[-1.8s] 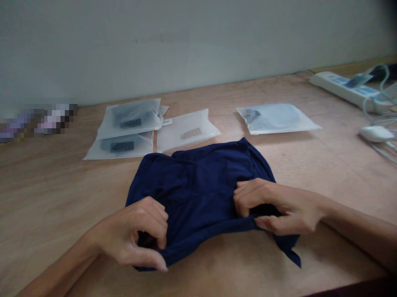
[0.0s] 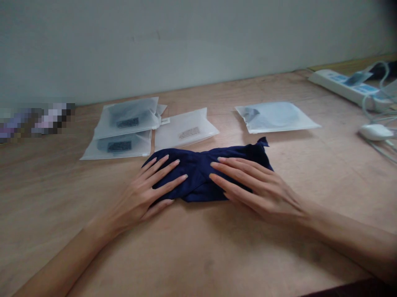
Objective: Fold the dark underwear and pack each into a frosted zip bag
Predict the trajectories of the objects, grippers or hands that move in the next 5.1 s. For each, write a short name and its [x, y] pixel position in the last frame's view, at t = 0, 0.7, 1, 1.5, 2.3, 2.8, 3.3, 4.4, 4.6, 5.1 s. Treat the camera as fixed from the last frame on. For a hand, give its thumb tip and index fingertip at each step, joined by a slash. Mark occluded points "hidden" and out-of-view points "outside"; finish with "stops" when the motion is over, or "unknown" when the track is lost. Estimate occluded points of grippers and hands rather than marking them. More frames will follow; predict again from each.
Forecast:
navy blue underwear: [203, 173] [203, 174] [204, 174] [205, 176] [218, 173] [238, 180] [206, 195] [202, 193] [202, 193] [204, 184]
left hand: [171, 197]/[185, 178] [166, 193]/[178, 171] [164, 186]/[179, 168] [165, 188]/[179, 167] [165, 192]/[177, 180] [173, 222]/[189, 198] [163, 225]/[174, 187] [168, 237]/[193, 199] [166, 246]/[193, 209] [169, 233]/[188, 194]
right hand: [232, 193]/[211, 178] [236, 163]/[224, 149] [238, 156]/[231, 145] [238, 154]/[242, 150] [262, 144]/[256, 141] [265, 147]/[235, 134] [243, 192]/[218, 158] [224, 202]/[205, 188] [223, 210]/[205, 175] [227, 172]/[227, 146]

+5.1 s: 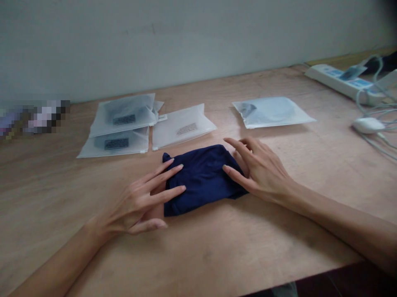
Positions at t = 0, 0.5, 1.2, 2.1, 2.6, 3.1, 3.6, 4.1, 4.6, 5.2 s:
navy blue underwear: [202, 179] [206, 179] [207, 175] [204, 173] [198, 185] [196, 203] [196, 217] [193, 207] [207, 190] [211, 178]
frosted zip bag: [182, 126] [182, 126] [182, 126] [182, 126] [182, 126] [190, 143] [197, 150] [197, 150] [211, 152] [209, 159]
left hand: [168, 227]/[186, 189] [169, 234]/[188, 194] [175, 236]/[192, 194] [174, 198]/[188, 185] [171, 170]/[171, 149] [164, 168]/[170, 166] [165, 180]/[177, 176] [172, 190]/[186, 183] [178, 191]/[187, 186] [181, 206]/[195, 201]
right hand: [224, 167]/[225, 141] [233, 169]/[220, 147] [231, 177]/[229, 152] [219, 189]/[216, 181] [223, 196]/[210, 192] [222, 207]/[216, 205] [223, 227]/[219, 229] [219, 197]/[205, 193] [231, 182]/[218, 175] [228, 179]/[215, 173]

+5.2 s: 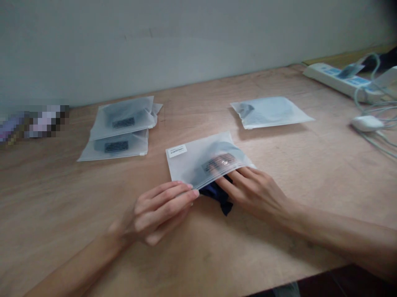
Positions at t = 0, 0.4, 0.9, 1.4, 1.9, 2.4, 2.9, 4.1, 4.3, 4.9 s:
navy blue underwear: [210, 179] [206, 176] [204, 166] [200, 159] [202, 162] [204, 163] [204, 162] [199, 155] [198, 157] [245, 130]
frosted zip bag: [207, 161] [205, 165] [206, 165] [204, 162] [204, 166] [206, 168] [205, 165] [196, 158] [197, 160] [247, 133]
frosted zip bag with pale blue garment: [271, 112] [271, 112] [271, 112] [271, 112] [271, 112] [271, 112] [271, 112] [271, 112] [271, 112] [283, 103]
left hand: [181, 208]/[194, 203] [182, 209]/[190, 207] [176, 209]/[187, 204] [172, 195]/[180, 193] [177, 214]/[187, 210] [182, 211]/[184, 214] [177, 201]/[179, 207] [164, 186]/[162, 196] [168, 192]/[170, 199] [173, 187]/[181, 177]
right hand: [227, 180]/[214, 174] [223, 189]/[211, 184] [216, 195]/[207, 182] [215, 192]/[212, 178] [215, 223]/[200, 212] [201, 237]/[192, 219] [204, 213]/[206, 214] [235, 162]/[232, 164] [220, 177]/[203, 168] [249, 143]/[244, 139]

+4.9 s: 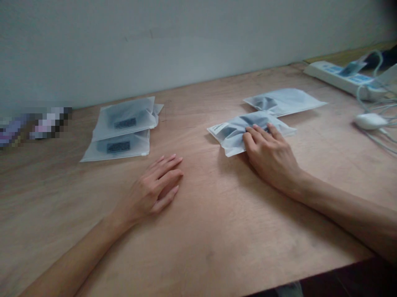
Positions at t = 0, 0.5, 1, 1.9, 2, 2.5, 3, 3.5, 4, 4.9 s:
navy blue underwear: [247, 129] [270, 112] stops
frosted zip bag: [248, 132] [270, 114] stops
frosted zip bag: [117, 146] [117, 146] [116, 146] [162, 160] [167, 162] [173, 166] [173, 169] [177, 166] [177, 167] [190, 149]
navy blue underwear: hidden hidden hidden [162, 155] [167, 157] [174, 160] [174, 163] [177, 160] [176, 161] [188, 146]
frosted zip bag with pale blue garment: [285, 101] [297, 92] stops
left hand: [175, 187]/[182, 176] [175, 186]/[183, 175] [163, 170]/[161, 151] [183, 203]/[202, 187] [185, 208]/[207, 195] [187, 202]/[200, 197] [190, 201]/[197, 199] [188, 193]/[196, 190] [191, 194]/[199, 198] [161, 174]/[160, 179]
right hand: [251, 142]/[245, 138] [273, 126]/[268, 124] [220, 182]/[205, 171] [217, 184]/[206, 172] [217, 187]/[209, 179] [224, 201]/[217, 202] [222, 209]/[214, 208] [221, 199]/[215, 198] [219, 204]/[217, 205] [235, 159]/[235, 163]

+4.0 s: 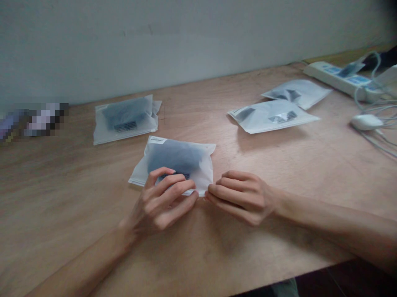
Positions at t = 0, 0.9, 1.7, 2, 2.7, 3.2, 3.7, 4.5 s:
frosted zip bag: [176, 166] [189, 147] [189, 149] [190, 157] [196, 156] [198, 155] [192, 146] [194, 129]
navy blue underwear: [175, 159] [187, 144] [186, 146] [187, 157] [203, 176] [203, 190] [204, 199] [211, 183]
left hand: [189, 193]/[197, 197] [159, 173]/[158, 178] [167, 175]/[170, 178] [173, 187]/[176, 189] [178, 185]/[184, 158] [180, 185]/[188, 160] [170, 172]/[176, 167] [173, 172]/[180, 153]
right hand: [217, 203]/[215, 203] [234, 158]/[234, 163] [223, 192]/[205, 188] [211, 198]/[201, 181] [217, 204]/[216, 197] [223, 206]/[210, 202] [218, 206]/[203, 198] [226, 187]/[211, 169]

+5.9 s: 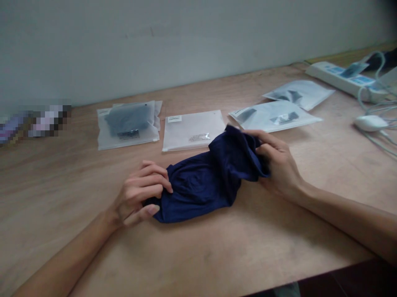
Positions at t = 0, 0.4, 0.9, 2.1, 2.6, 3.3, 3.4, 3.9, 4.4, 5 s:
navy blue underwear: [211, 177] [200, 170] [199, 168] [202, 213] [205, 203] [202, 218] [203, 221] [203, 231] [202, 232] [201, 219]
left hand: [160, 207]/[159, 204] [145, 174]/[134, 187] [154, 163]/[150, 161] [129, 200]/[154, 195] [173, 204]/[187, 176] [177, 183]/[185, 176] [174, 183]/[184, 179] [166, 198]/[175, 198] [175, 203]/[187, 204] [181, 192]/[188, 165]
right hand: [253, 148]/[243, 134] [243, 143]/[253, 133] [243, 137]/[240, 134] [241, 189]/[226, 183] [220, 201]/[203, 167] [218, 198]/[198, 179] [218, 198]/[197, 178] [219, 211]/[193, 191] [219, 212]/[194, 187] [218, 194]/[207, 162]

